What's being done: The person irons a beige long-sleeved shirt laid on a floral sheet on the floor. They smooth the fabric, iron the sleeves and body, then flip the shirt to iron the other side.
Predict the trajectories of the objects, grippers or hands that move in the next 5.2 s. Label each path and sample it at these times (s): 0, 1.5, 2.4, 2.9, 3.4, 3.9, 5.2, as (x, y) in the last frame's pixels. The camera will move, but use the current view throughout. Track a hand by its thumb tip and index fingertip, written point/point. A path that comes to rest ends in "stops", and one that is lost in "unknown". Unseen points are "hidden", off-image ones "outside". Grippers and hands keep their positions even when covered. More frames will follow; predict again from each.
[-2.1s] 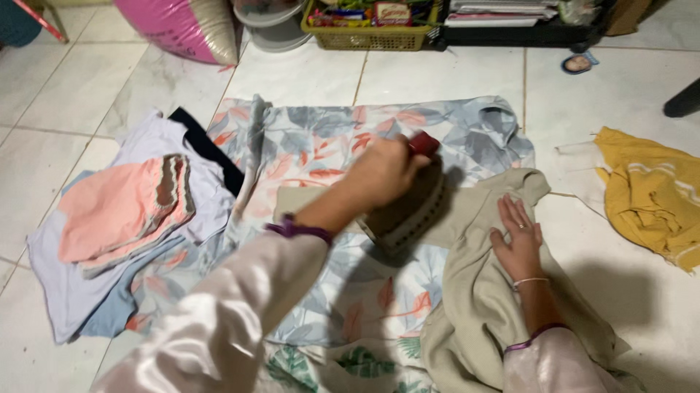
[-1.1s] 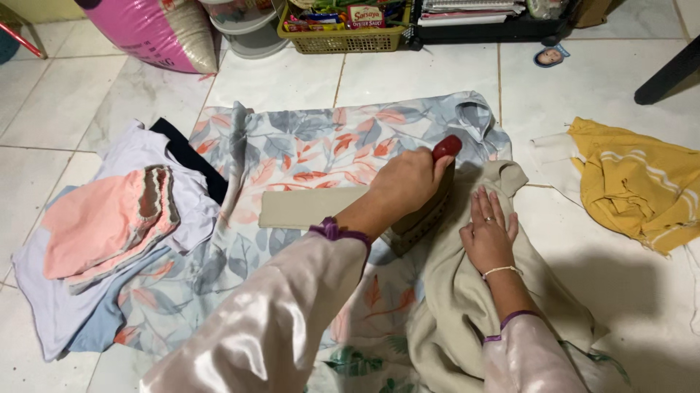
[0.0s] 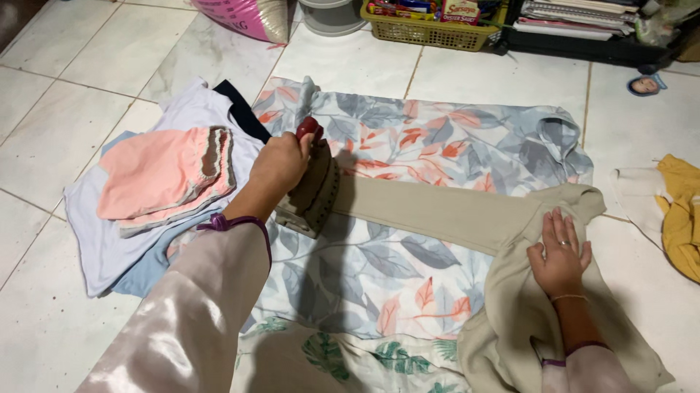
charcoal iron with red handle: (310, 183) (267, 224) (263, 214) stops
beige long-sleeved shirt: (525, 278) (525, 278) (541, 280) (600, 227) (635, 152) (582, 210) (563, 214)
left hand: (309, 134)/(294, 150) (292, 265)/(279, 276) (344, 188)/(345, 180) (330, 99)/(323, 94) (331, 108)/(319, 87) (336, 227)/(339, 213) (326, 211)/(323, 208)
right hand: (537, 247)/(547, 216) (542, 244)/(554, 221) (568, 231)/(584, 226) outside outside (513, 316)/(549, 319) (480, 287)/(480, 259)

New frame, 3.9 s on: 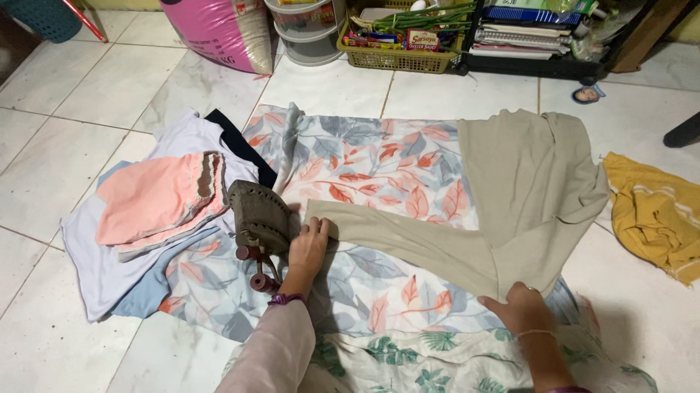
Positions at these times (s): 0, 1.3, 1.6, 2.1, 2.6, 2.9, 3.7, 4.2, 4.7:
beige long-sleeved shirt: (525, 202) (514, 208) (520, 209) stops
left hand: (318, 237)/(320, 224) (308, 224)/(305, 222) (303, 228)/(299, 223) (327, 223)/(328, 216) (326, 222)/(320, 214) (334, 261)/(334, 253) (339, 237)/(328, 214) (299, 269)/(273, 253) (284, 265)/(262, 267)
right hand: (482, 302)/(513, 301) (450, 278)/(447, 253) (462, 272)/(460, 253) (439, 290)/(434, 284) (438, 289)/(434, 280) (421, 295)/(415, 267) (367, 301)/(363, 271) (437, 306)/(462, 283) (481, 312)/(507, 302)

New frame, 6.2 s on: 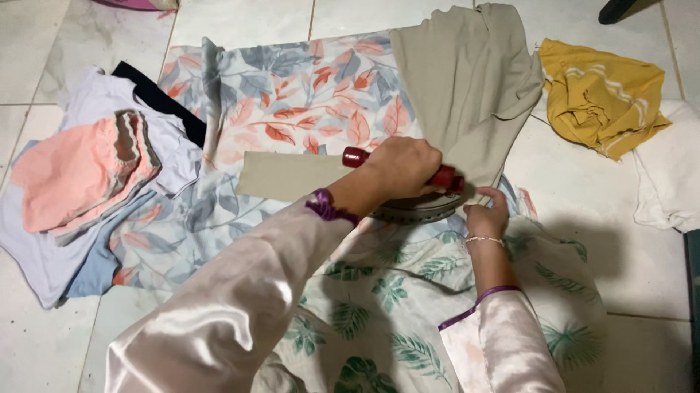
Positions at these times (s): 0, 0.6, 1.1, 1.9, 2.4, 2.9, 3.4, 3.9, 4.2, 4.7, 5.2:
charcoal iron with red handle: (416, 194) (413, 201) (361, 191) (246, 186) (360, 187) (404, 180) (415, 187) (422, 182) (420, 177) (408, 178) (336, 187)
left hand: (437, 192)/(421, 172) (440, 202)/(423, 178) (386, 188)/(369, 168) (260, 168)/(236, 159) (377, 154)/(351, 151) (429, 132)/(401, 131) (442, 130)/(421, 140) (432, 122)/(434, 145) (428, 110)/(427, 141) (428, 117)/(418, 150) (344, 131)/(333, 158)
right hand: (467, 210)/(478, 194) (465, 209)/(463, 206) (467, 212)/(469, 204) (477, 212)/(481, 198) (450, 213)/(436, 181) (452, 211)/(441, 189) (452, 214)/(448, 174) (461, 207)/(452, 178) (458, 208)/(450, 185) (446, 211)/(445, 197) (447, 205)/(418, 175)

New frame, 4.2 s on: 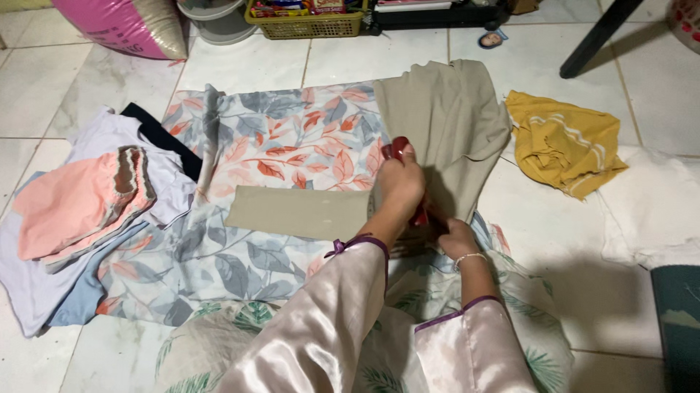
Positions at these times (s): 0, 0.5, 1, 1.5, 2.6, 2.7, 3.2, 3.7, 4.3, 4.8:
charcoal iron with red handle: (405, 205) (393, 206) (325, 213) (276, 206) (239, 205) (229, 207) (224, 199) (207, 200) (197, 199) (218, 194)
left hand: (409, 145)/(410, 173) (410, 151)/(402, 181) (334, 162)/(324, 186) (281, 155)/(272, 181) (225, 154)/(223, 179) (221, 158)/(215, 183) (211, 151)/(208, 172) (186, 152)/(180, 172) (189, 172)/(190, 181) (224, 170)/(207, 163)
right hand: (444, 237)/(436, 215) (431, 239)/(432, 227) (431, 233)/(404, 204) (428, 235)/(403, 202) (381, 239)/(385, 213) (382, 240)/(385, 213) (383, 242)/(387, 214) (385, 242)/(389, 214) (315, 228)/(310, 204) (307, 218)/(307, 197)

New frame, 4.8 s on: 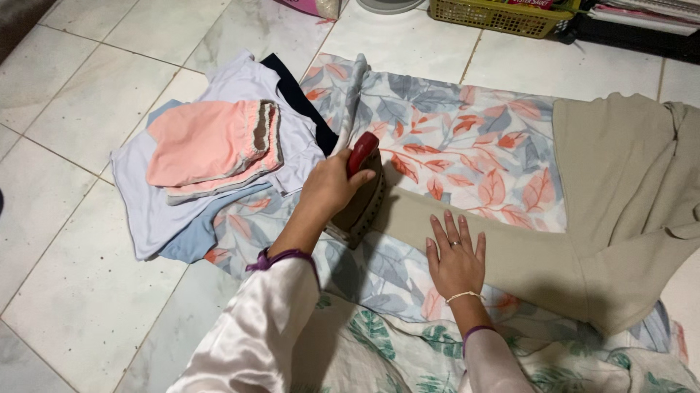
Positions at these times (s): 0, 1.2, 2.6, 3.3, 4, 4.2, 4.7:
charcoal iron with red handle: (357, 194) (297, 199) (386, 219) (549, 285) (512, 269) (564, 292) (563, 291)
left hand: (373, 171)/(352, 156) (302, 180)/(291, 166) (396, 210)/(370, 193) (574, 296)/(539, 260) (537, 275)/(508, 246) (591, 309)/(559, 271) (584, 295)/(555, 265)
right hand: (430, 242)/(435, 217) (507, 290)/(522, 256) (569, 319)/(582, 272) (572, 329)/(588, 270) (583, 332)/(594, 269) stops

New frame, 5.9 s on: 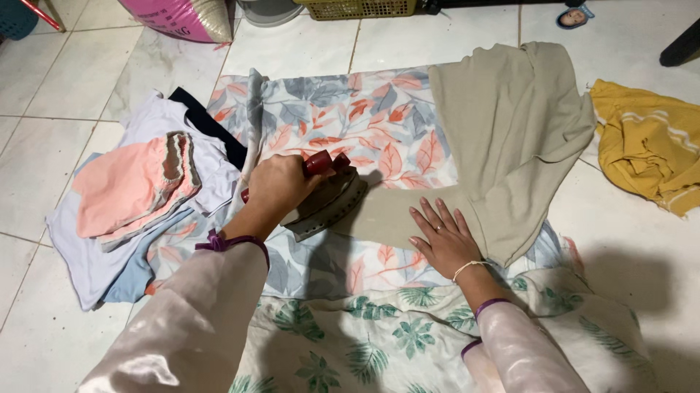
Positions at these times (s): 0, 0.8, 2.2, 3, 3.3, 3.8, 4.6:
charcoal iron with red handle: (319, 198) (257, 187) (256, 184) (264, 194) (274, 200) (279, 194) (268, 186)
left hand: (324, 178)/(297, 176) (246, 152)/(222, 161) (248, 137)/(234, 163) (246, 176)/(240, 195) (269, 180)/(251, 193) (287, 159)/(259, 178) (258, 130)/(238, 155)

